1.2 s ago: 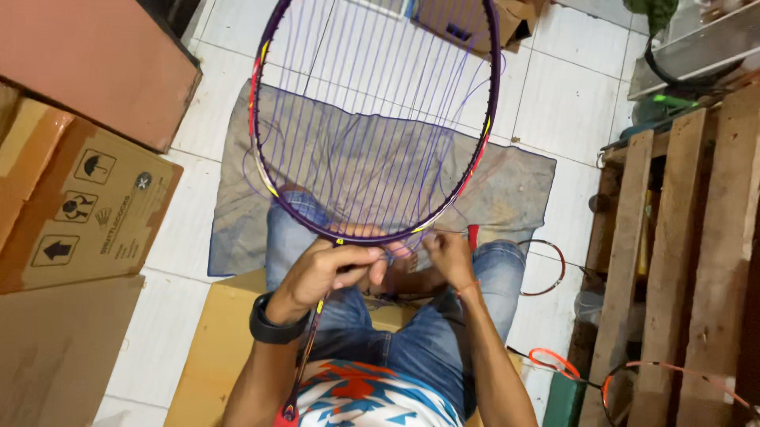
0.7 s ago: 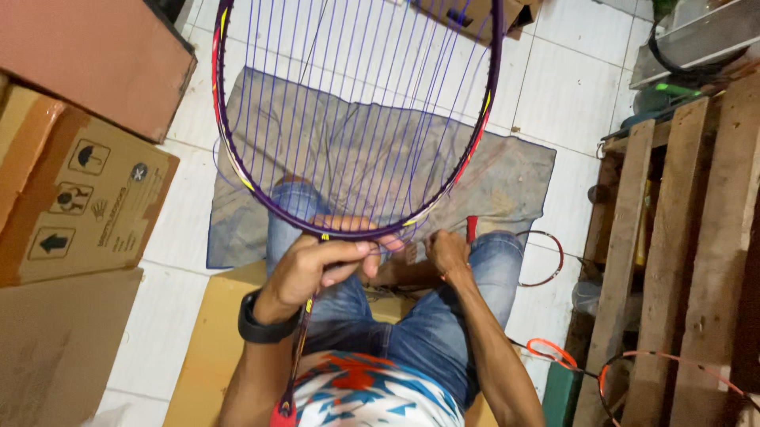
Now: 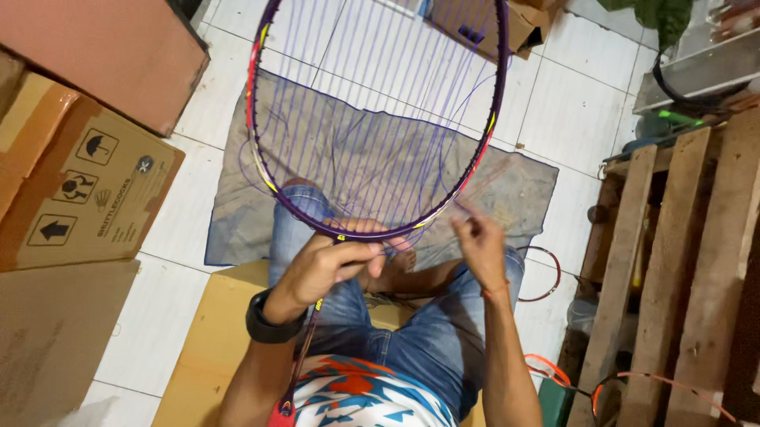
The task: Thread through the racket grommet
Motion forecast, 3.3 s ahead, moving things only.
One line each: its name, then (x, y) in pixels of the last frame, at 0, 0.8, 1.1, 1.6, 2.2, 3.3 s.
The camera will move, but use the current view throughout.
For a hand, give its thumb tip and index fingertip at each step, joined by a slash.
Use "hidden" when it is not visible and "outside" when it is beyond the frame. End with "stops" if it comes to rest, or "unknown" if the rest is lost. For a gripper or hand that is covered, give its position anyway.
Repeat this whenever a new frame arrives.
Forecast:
purple badminton racket: (366, 148) (383, 147) (337, 140) (300, 133) (280, 130) (333, 130)
purple racket string: (427, 231) (438, 234) (421, 213) (391, 224) (379, 215) (414, 220)
left hand: (377, 249)/(400, 245) (389, 255)/(412, 249) (360, 244)/(375, 255) (335, 244)/(363, 235) (330, 240)/(351, 223) (361, 231)/(373, 243)
right hand: (455, 223)/(459, 204) (465, 214)/(457, 239) (440, 239)/(443, 225) (453, 233)/(451, 233) (449, 235)/(450, 231) (435, 234)/(437, 249)

